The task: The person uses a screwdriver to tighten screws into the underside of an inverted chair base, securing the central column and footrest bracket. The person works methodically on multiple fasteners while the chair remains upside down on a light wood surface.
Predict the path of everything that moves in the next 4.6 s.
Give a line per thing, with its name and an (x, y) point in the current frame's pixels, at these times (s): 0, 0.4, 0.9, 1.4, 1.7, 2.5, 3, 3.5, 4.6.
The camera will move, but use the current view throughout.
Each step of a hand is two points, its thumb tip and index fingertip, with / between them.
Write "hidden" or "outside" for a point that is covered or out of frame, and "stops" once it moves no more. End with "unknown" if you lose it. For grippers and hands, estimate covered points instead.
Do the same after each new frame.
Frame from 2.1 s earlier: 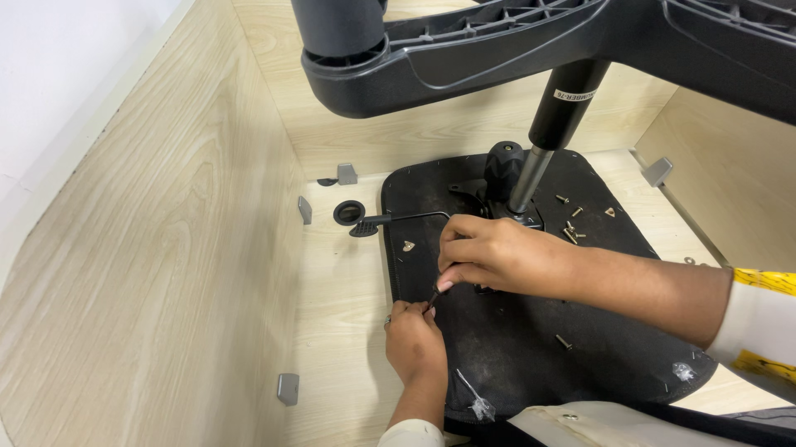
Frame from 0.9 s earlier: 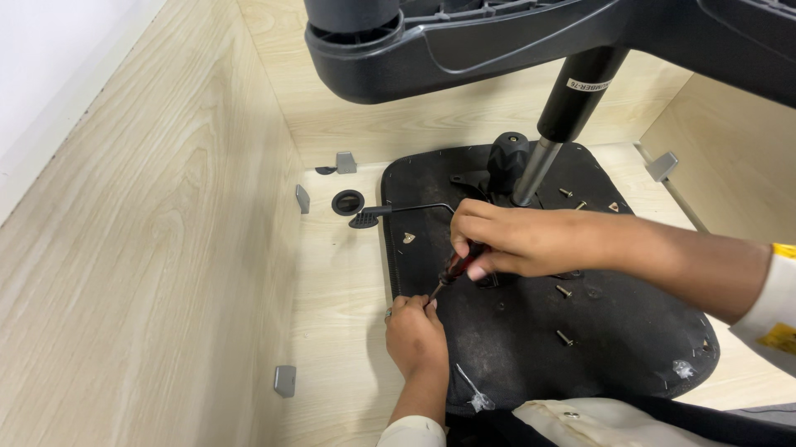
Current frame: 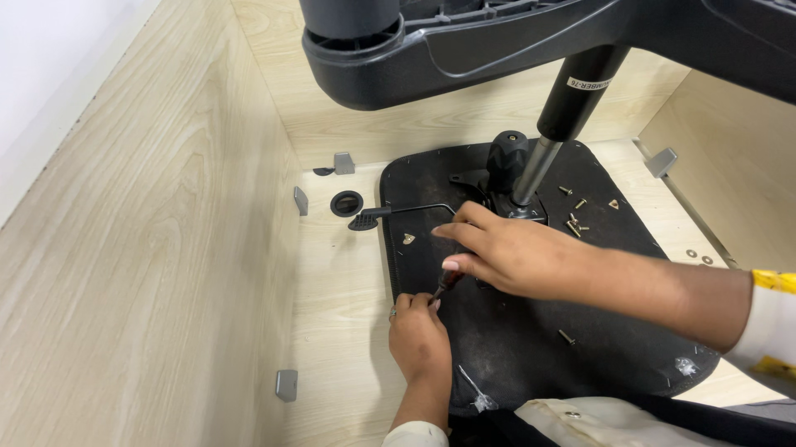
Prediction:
red-handled screwdriver: (446, 282) (458, 272) (462, 281) (463, 277) (464, 278) (460, 283) (461, 282) (467, 281) (460, 279)
right hand: (449, 270)/(452, 244) (485, 264)/(467, 248) (473, 294)/(466, 255) (473, 286)/(489, 264) (469, 288)/(470, 257) (455, 271)/(476, 270) (476, 291)/(466, 275) (483, 290)/(473, 263) (487, 283)/(466, 267)

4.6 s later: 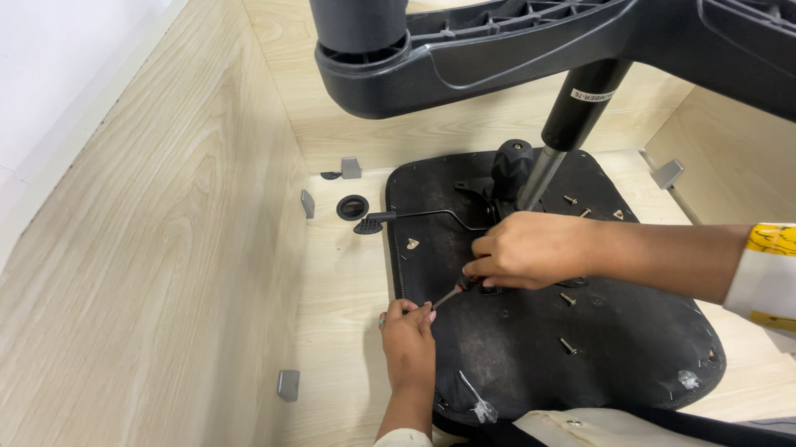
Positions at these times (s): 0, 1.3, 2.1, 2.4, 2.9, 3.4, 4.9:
red-handled screwdriver: (464, 283) (456, 288) (448, 291) (448, 288) (449, 289) (456, 288) (445, 288)
left hand: (431, 314)/(432, 307) (434, 318)/(430, 311) (434, 317)/(419, 310) (430, 318)/(418, 311) (428, 310)/(403, 311) stops
right hand: (491, 288)/(470, 272) (461, 283)/(472, 277) (464, 295)/(459, 281) (464, 298)/(458, 278) (455, 288)/(461, 273) (479, 296)/(462, 277) (462, 292)/(450, 281)

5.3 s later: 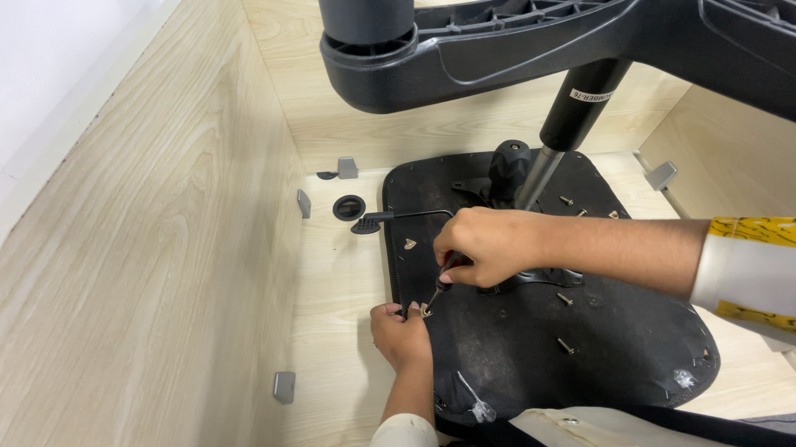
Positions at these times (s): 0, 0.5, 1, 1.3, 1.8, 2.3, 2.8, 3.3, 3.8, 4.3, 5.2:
red-handled screwdriver: (443, 284) (447, 280) (451, 275) (452, 275) (452, 283) (451, 279) (449, 282) (460, 282) (448, 282) (456, 277) (458, 274)
right hand: (448, 280)/(451, 269) (447, 274)/(460, 263) (472, 278)/(458, 262) (462, 273)/(461, 265) (448, 264)/(470, 274) (467, 284)/(451, 267) (449, 277)/(464, 272) (477, 279)/(469, 257) (449, 273)/(460, 271) (470, 277)/(469, 256) (481, 278)/(474, 257)

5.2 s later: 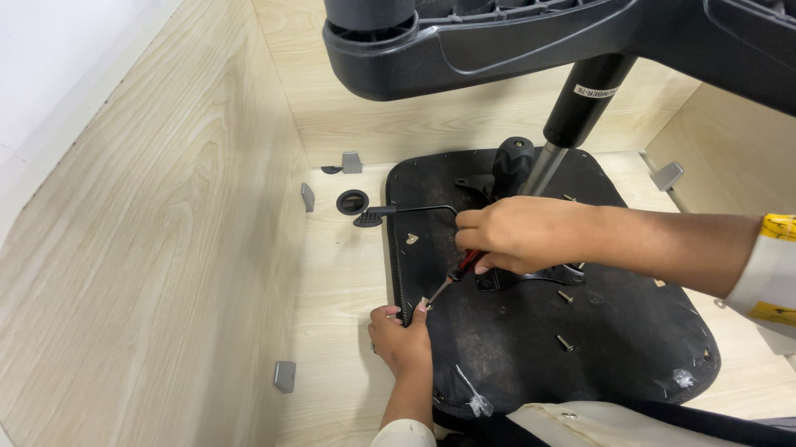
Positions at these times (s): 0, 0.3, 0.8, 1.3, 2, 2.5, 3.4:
right hand: (482, 276)/(475, 254) (470, 290)/(465, 271) (451, 283)/(469, 273) (461, 277)/(471, 257) (463, 280)/(466, 268) (461, 268)/(478, 264) (461, 281)/(455, 269)

